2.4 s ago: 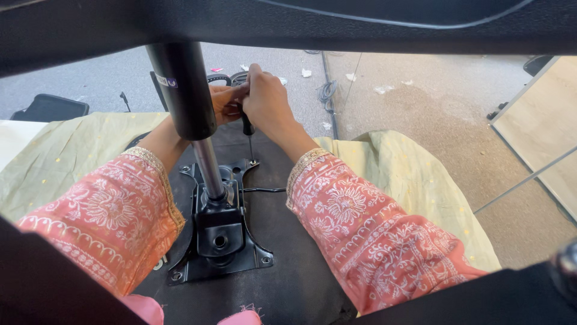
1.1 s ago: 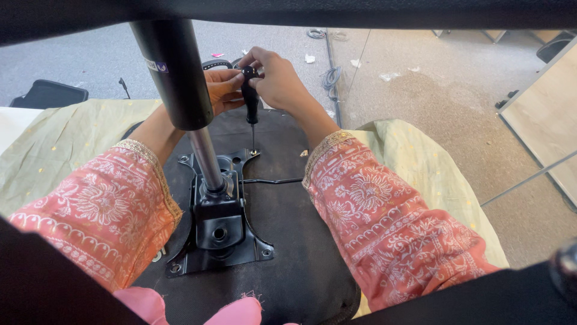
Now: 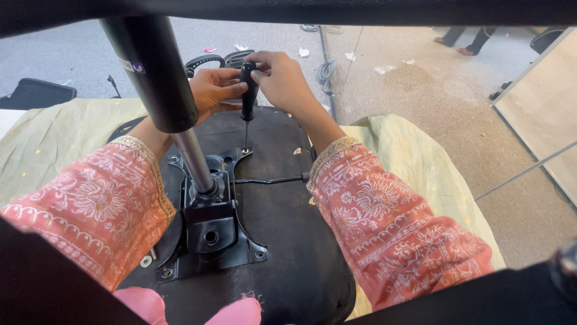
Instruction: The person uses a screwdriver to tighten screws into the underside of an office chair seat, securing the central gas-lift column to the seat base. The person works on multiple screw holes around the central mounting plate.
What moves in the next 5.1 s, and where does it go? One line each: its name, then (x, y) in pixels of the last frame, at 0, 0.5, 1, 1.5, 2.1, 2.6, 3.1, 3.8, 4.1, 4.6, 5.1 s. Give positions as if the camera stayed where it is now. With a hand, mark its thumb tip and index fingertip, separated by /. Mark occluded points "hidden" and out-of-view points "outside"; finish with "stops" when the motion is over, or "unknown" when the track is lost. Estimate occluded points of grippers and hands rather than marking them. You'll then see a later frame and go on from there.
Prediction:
right hand: (252, 73)/(246, 57) (247, 73)/(256, 64) (241, 75)/(256, 62) (251, 77)/(248, 63) (246, 76)/(260, 70) (239, 82)/(248, 61) (243, 77)/(255, 63) (240, 76)/(259, 67) (255, 80)/(246, 67) (239, 77)/(254, 71) (246, 84)/(238, 67)

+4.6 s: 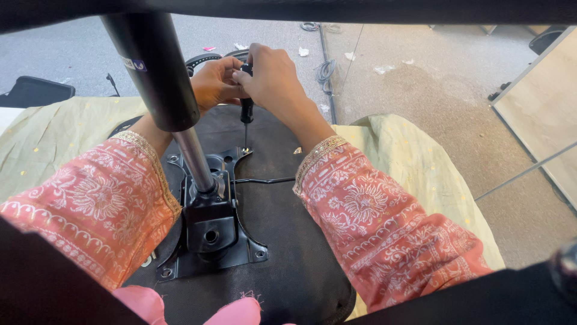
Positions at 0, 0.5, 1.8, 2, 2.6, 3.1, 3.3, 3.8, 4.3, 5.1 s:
left hand: (252, 89)/(250, 75) (250, 87)/(252, 78) (246, 86)/(250, 74) (247, 86)/(254, 78) (207, 76)/(211, 74) (222, 177)/(220, 168) (249, 136)/(237, 100) (263, 98)/(252, 71) (238, 86)/(248, 79) (256, 82)/(240, 70)
right hand: (238, 75)/(253, 69) (245, 82)/(237, 65) (246, 72)/(249, 62) (248, 78)/(238, 64) (241, 77)/(254, 67) (251, 81)/(254, 67) (257, 86)/(254, 72) (264, 89)/(254, 54) (252, 83)/(255, 63) (239, 93)/(254, 62)

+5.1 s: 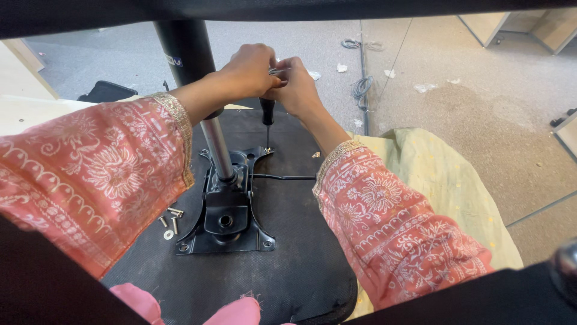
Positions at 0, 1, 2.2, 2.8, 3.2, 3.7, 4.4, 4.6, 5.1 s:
left hand: (279, 83)/(265, 72) (258, 90)/(265, 77) (265, 49)/(269, 66) (261, 52)/(274, 78) (258, 54)/(270, 75) (257, 62)/(275, 86) (256, 64)/(271, 77) (266, 80)/(273, 80) (276, 90)/(267, 77)
right hand: (262, 92)/(278, 65) (270, 94)/(268, 75) (273, 77)/(268, 63) (274, 81)/(280, 67) (274, 78)/(280, 64) (273, 89)/(276, 41) (272, 82)/(279, 58) (273, 80)/(275, 65) (268, 80)/(264, 62)

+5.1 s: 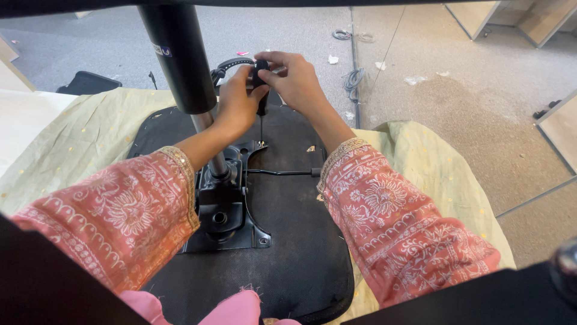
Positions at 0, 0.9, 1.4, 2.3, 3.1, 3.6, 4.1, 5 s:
black-handled screwdriver: (262, 102) (265, 105) (264, 105) (263, 107) (266, 107) (268, 108) (265, 107) (268, 113)
left hand: (268, 85)/(259, 71) (267, 82)/(263, 72) (266, 84)/(265, 69) (270, 87)/(267, 76) (273, 87)/(268, 76) (277, 92)/(264, 75) (277, 94)/(271, 84) (276, 99)/(269, 83)
right hand: (260, 74)/(256, 55) (258, 73)/(271, 59) (269, 77)/(264, 61) (267, 79)/(256, 49) (266, 79)/(264, 65) (255, 82)/(285, 71) (269, 83)/(260, 59) (262, 80)/(281, 66)

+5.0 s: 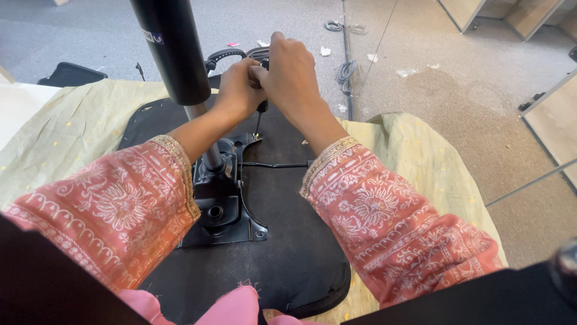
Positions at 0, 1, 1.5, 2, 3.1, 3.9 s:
left hand: (270, 89)/(263, 72) (275, 89)/(266, 72) (276, 86)/(268, 69) (274, 80)/(269, 62) (275, 87)/(268, 71) (281, 92)/(279, 78)
right hand: (255, 68)/(276, 53) (259, 72)/(273, 59) (262, 65)/(281, 54) (273, 67)/(265, 55) (264, 72)/(274, 51) (282, 80)/(277, 64)

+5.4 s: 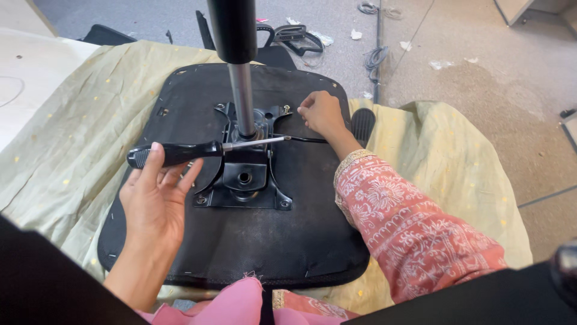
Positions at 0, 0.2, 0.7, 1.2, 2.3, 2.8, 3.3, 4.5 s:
black-handled screwdriver: (207, 149) (204, 158) (212, 164) (220, 164) (217, 167) (218, 171) (222, 170) (228, 178)
left hand: (158, 147)/(162, 153) (151, 160)/(159, 167) (162, 162)/(169, 166) (174, 161)/(177, 168) (171, 165)/(174, 171) (173, 168)/(175, 174) (180, 167)/(181, 174) (188, 174)/(191, 177)
right hand: (300, 109)/(303, 110) (286, 104)/(294, 104) (281, 101)/(295, 103) (283, 103)/(292, 104) (284, 101)/(291, 106) (287, 104)/(283, 99) (281, 101)/(292, 105) (285, 97)/(290, 102)

